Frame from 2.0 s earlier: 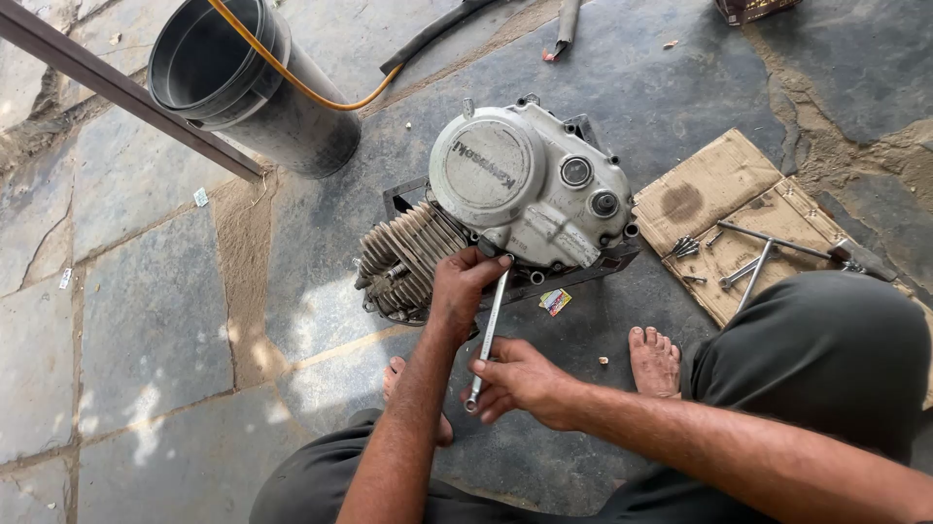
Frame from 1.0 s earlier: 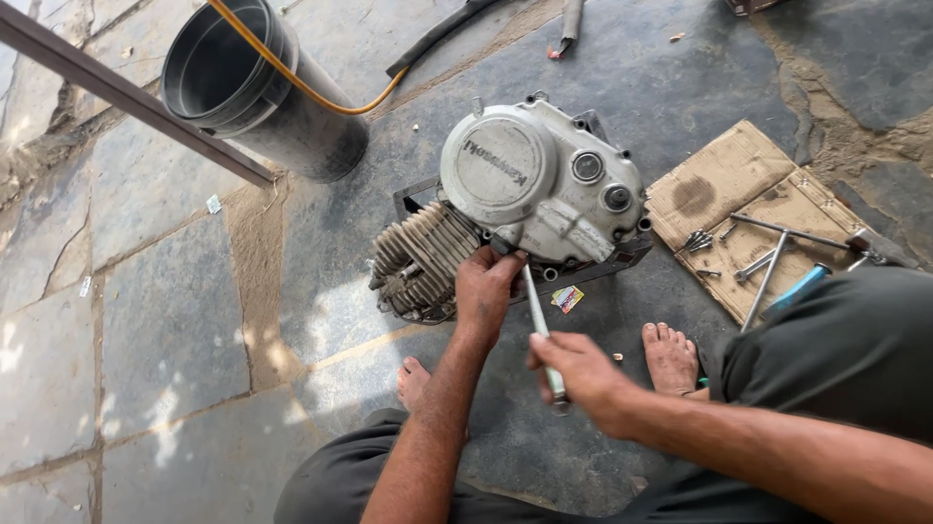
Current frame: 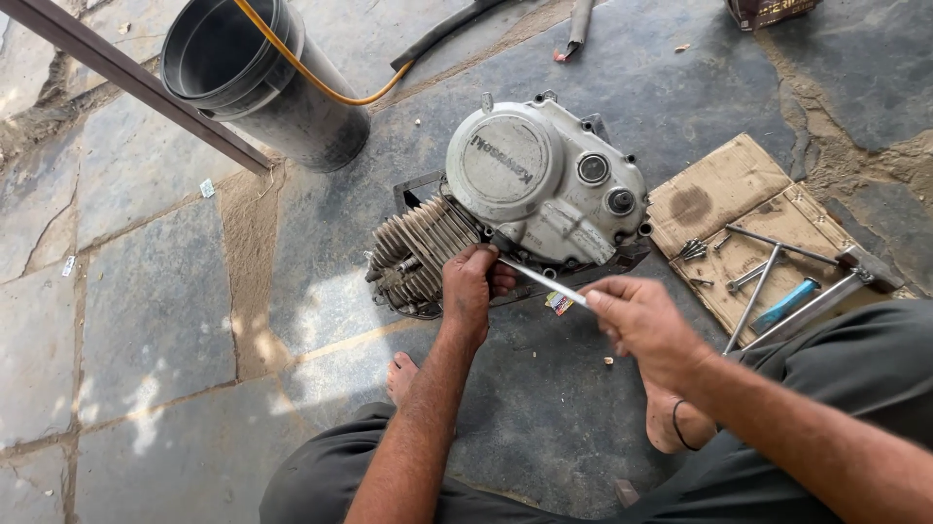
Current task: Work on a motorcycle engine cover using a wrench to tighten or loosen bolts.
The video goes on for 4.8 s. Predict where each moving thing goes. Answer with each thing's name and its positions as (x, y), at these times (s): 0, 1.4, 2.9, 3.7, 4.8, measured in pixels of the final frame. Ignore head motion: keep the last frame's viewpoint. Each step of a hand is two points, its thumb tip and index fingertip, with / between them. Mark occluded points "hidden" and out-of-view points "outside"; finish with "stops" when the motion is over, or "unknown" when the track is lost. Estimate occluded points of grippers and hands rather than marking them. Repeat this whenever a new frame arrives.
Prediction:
silver ring wrench: (561, 290) (563, 314) (641, 192) (606, 202) (598, 209)
left hand: (489, 249)/(504, 253) (518, 257)/(516, 272) (528, 261)/(505, 257) (530, 260)/(518, 261) (535, 261)/(520, 262)
right hand: (589, 300)/(579, 307) (553, 337)/(566, 346) (676, 197)/(672, 191) (640, 208)/(639, 200) (626, 217)/(628, 210)

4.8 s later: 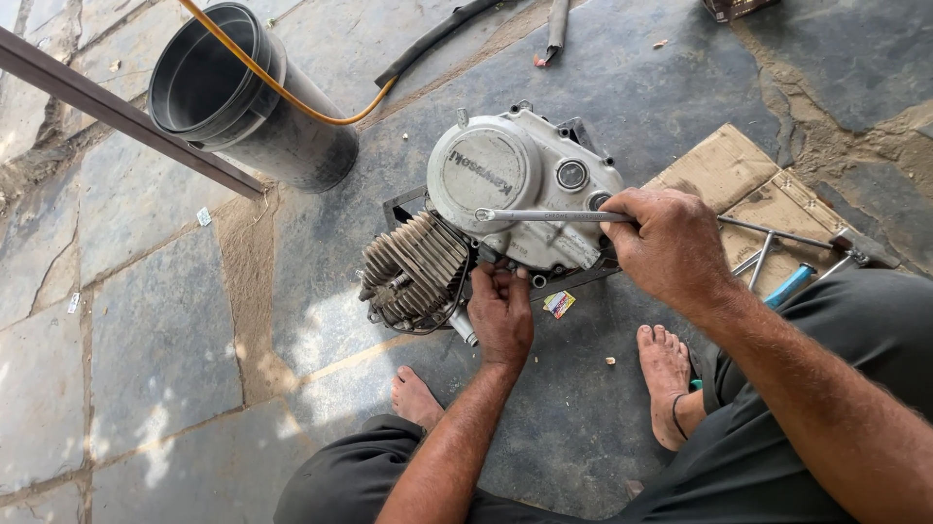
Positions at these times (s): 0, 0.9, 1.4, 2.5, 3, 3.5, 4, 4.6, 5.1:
silver ring wrench: (576, 215) (577, 213) (575, 214) (580, 213) (580, 216) (578, 218) (577, 221) (560, 230) (561, 229)
right hand: (604, 222)/(606, 215) (606, 221)/(608, 213) (606, 223)/(608, 214) (607, 224)/(608, 213) (605, 227)/(606, 215) (605, 230)/(607, 219) (603, 234)/(607, 221) (586, 254)/(587, 258) (583, 257)/(582, 265)

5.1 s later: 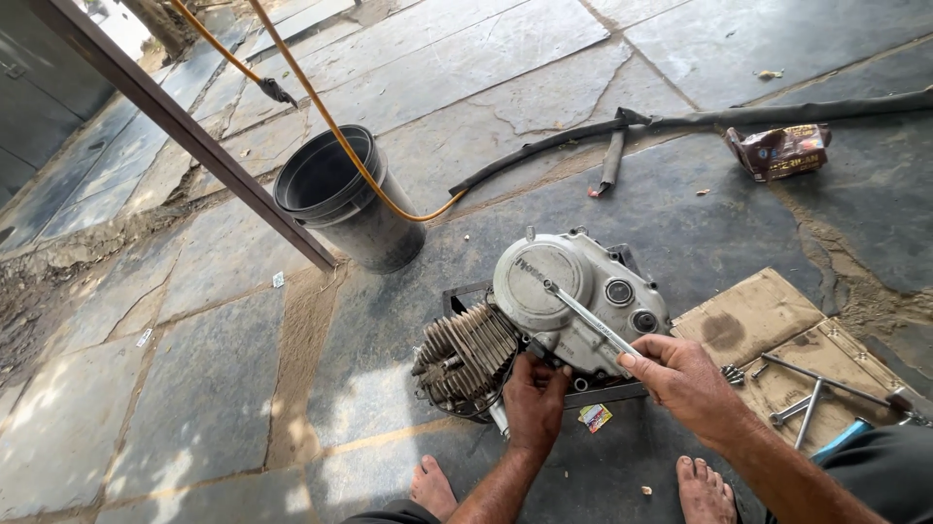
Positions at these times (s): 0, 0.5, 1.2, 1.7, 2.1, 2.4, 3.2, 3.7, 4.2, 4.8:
silver ring wrench: (605, 330) (602, 331) (587, 342) (575, 369) (565, 426) (548, 438) (602, 400) (536, 451) (534, 432) (525, 417)
left hand: (565, 369)/(551, 368) (566, 370)/(551, 370) (566, 369)/(557, 372) (564, 367)/(559, 371) (548, 353)/(548, 359) (542, 352)/(547, 354) (550, 361)/(549, 358) (555, 360)/(554, 357) (543, 347)/(549, 350) (550, 351)/(553, 347)
right hand: (623, 359)/(622, 367) (625, 354)/(616, 369) (615, 366)/(594, 372) (584, 397)/(569, 396) (563, 448)/(553, 443) (544, 456)/(538, 451) (598, 419)/(606, 430) (539, 437)/(523, 451) (536, 417)/(520, 430) (531, 393)/(514, 410)

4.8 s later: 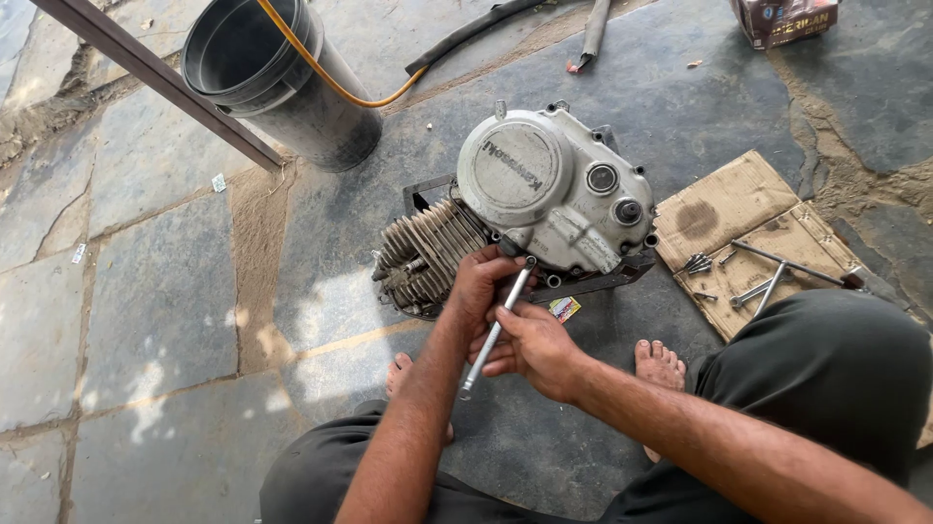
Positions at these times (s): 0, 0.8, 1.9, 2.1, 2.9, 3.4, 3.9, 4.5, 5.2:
silver ring wrench: (496, 329) (515, 335) (585, 278) (574, 317) (513, 335) (578, 270) (584, 286) (513, 336) (579, 278)
left hand: (522, 260)/(525, 255) (518, 259)/(521, 263) (518, 253)/(522, 263) (502, 245)/(519, 259) (513, 247)/(519, 256) (520, 251)/(518, 254) (492, 236)/(516, 255) (510, 238)/(520, 258) (515, 246)/(520, 257)
right hand: (502, 305)/(485, 323) (520, 304)/(505, 325) (592, 290)/(604, 288) (559, 306)/(560, 327) (513, 301)/(500, 322) (596, 276)/(597, 276) (572, 280)/(566, 293) (517, 311)/(504, 327) (597, 289)/(594, 280)

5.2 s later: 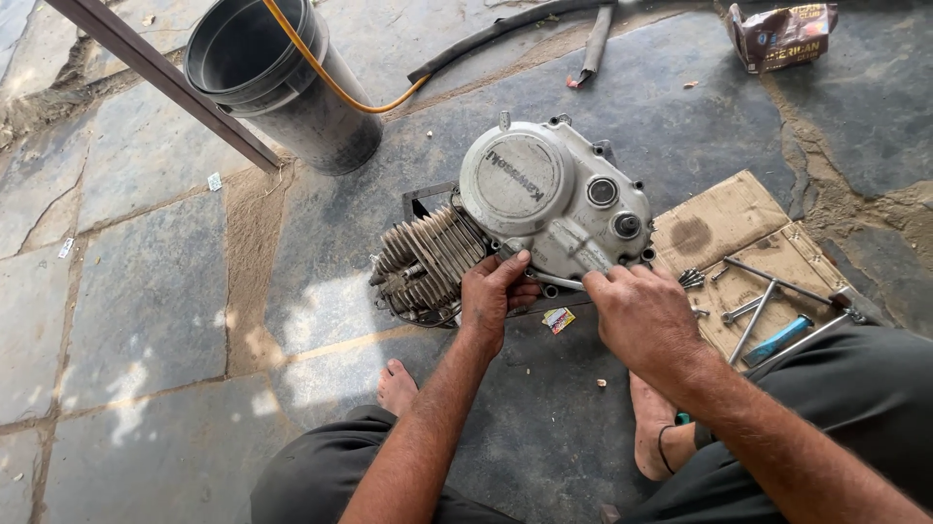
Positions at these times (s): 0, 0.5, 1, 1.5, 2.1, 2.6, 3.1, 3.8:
silver ring wrench: (586, 288) (620, 243) (619, 244) (660, 229) (650, 273) (801, 211) (756, 275) (680, 380)
engine cover bolt: hidden hidden hidden (583, 302) (608, 276) (731, 203) hidden hidden
left hand: (523, 253)/(525, 264) (528, 255)/(528, 266) (536, 263)/(533, 264) (592, 318)/(578, 317) (609, 296)/(608, 289) (651, 307)/(659, 265) (601, 277)/(597, 250) (551, 291)/(539, 280)
right hand: (604, 299)/(601, 291) (620, 251)/(621, 239) (614, 253)/(616, 242) (625, 244)/(623, 258) (619, 294)/(614, 282) (744, 211)/(750, 204) (735, 275)/(740, 276) (674, 345)/(660, 339)

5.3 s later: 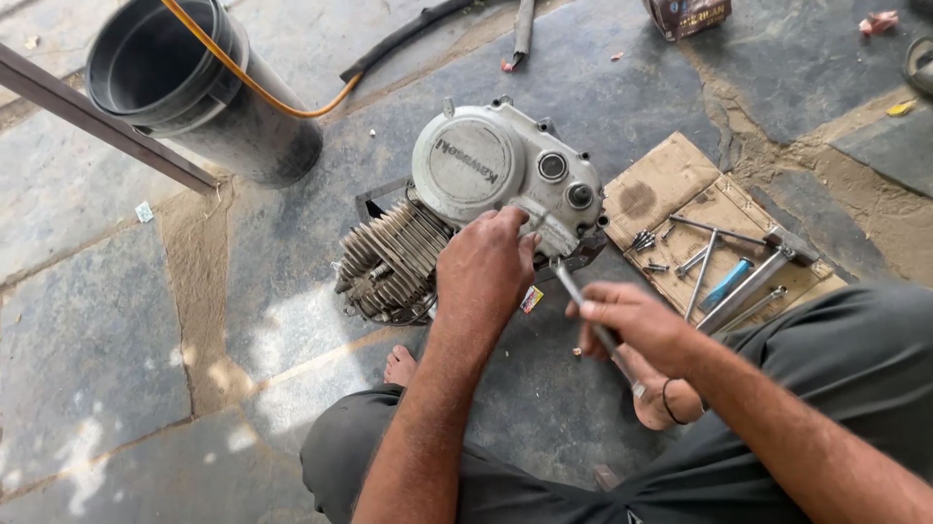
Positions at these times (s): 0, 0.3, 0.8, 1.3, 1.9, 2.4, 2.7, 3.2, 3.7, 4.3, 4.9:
silver ring wrench: (596, 326) (543, 336) (553, 318) (570, 324) (518, 324) (595, 280) (559, 336) (533, 332) (578, 284) (587, 283) (582, 295)
left hand: (536, 240)/(518, 228) (535, 238)/(512, 241) (528, 251)/(510, 250) (524, 257)/(501, 258) (529, 257)/(502, 258) (528, 260)/(504, 260) (528, 262)/(503, 260) (526, 261)/(502, 260) (526, 258)/(504, 257) outside/(721, 481) (587, 255)/(597, 256)
right hand: (583, 303)/(571, 318) (541, 312)/(533, 325) (536, 296)/(533, 312) (557, 306)/(550, 322) (526, 292)/(505, 304) (585, 282)/(589, 287) (554, 315)/(546, 323) (534, 310)/(522, 312) (560, 284)/(562, 303) (567, 297)/(588, 291) (558, 307)/(582, 301)

